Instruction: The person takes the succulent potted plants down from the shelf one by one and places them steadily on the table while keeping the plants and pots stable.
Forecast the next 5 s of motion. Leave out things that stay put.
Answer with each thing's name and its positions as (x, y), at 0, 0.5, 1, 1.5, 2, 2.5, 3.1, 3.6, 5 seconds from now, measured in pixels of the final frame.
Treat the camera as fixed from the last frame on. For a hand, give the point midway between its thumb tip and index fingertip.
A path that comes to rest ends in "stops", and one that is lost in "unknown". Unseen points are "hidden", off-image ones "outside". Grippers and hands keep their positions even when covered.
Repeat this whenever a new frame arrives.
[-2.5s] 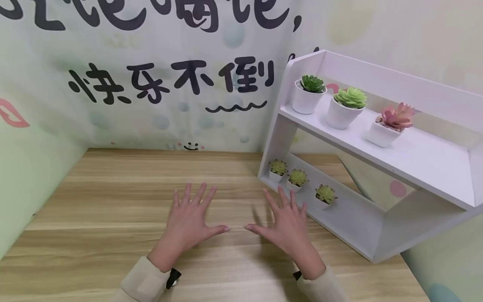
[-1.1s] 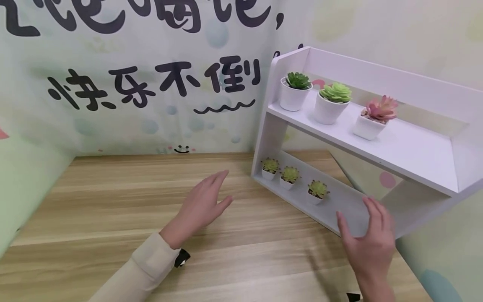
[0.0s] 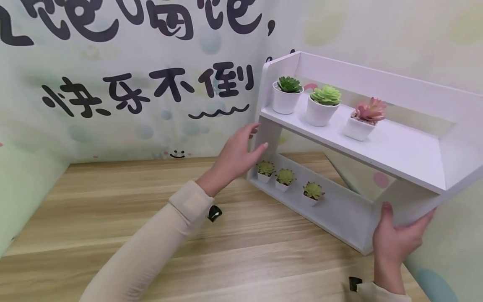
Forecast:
dark green succulent in round white pot: (286, 96) (286, 96) (287, 94) (290, 92) (288, 92) (287, 95) (278, 97) (258, 119) (181, 184)
left hand: (263, 134) (275, 111) (285, 97) (288, 100) (285, 102) (285, 104) (275, 104) (255, 123) (180, 187)
right hand: (407, 200) (401, 206) stops

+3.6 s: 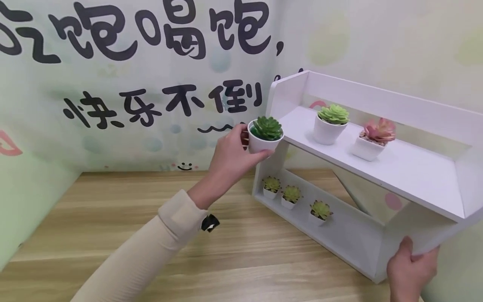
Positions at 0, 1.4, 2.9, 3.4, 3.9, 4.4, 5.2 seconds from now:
dark green succulent in round white pot: (265, 136) (186, 197) (177, 213) stops
left hand: (261, 140) (185, 200) (177, 215) (176, 217) (176, 213) (179, 199) (273, 151)

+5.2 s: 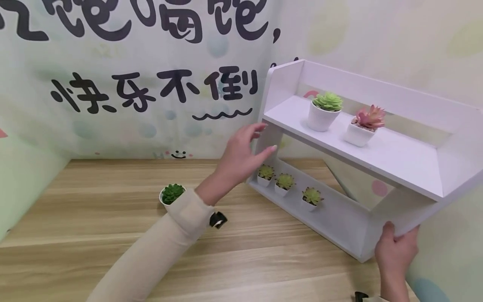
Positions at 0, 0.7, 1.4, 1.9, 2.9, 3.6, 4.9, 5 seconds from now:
light green succulent in round white pot: (324, 112) (323, 112) (326, 108) (317, 106) (280, 140) (244, 177) (209, 200) (209, 200)
left hand: (269, 136) (318, 114) (324, 109) (315, 108) (280, 142) (245, 177) (209, 197) (209, 197)

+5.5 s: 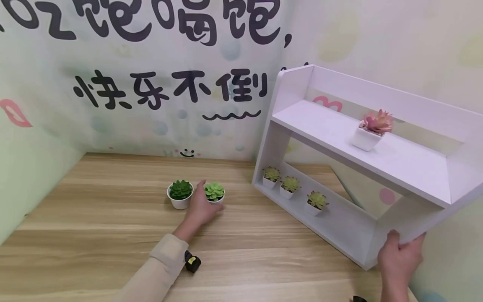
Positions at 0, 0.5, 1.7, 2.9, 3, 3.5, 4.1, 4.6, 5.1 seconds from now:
pink succulent in square white pot: (371, 131) (371, 131) (371, 131) (374, 131) (374, 130) (373, 135) (361, 148) (303, 165) (279, 180)
left hand: (214, 192) (225, 171) (339, 136) (373, 134) (373, 134) (372, 138) (359, 154) (304, 167) (280, 181)

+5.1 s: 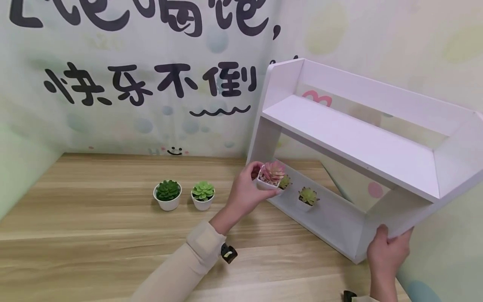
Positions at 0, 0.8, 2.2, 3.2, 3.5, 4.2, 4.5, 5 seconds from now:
pink succulent in square white pot: (270, 177) (248, 189) (241, 193) (236, 192) stops
left hand: (271, 179) (250, 191) (242, 193) (267, 180) (263, 179) (259, 175) stops

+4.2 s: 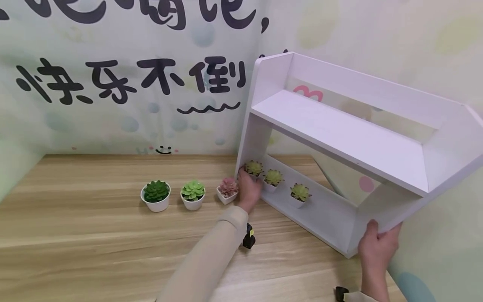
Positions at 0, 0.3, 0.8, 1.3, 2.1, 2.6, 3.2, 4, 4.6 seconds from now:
yellow-green succulent in small white pot: (254, 171) (254, 171) (255, 171) (258, 162) (259, 172) (227, 184) (184, 208) (160, 222) (152, 225)
left hand: (250, 172) (251, 172) (252, 172) (256, 165) (256, 174) (225, 184) (183, 208) (160, 222) (153, 225)

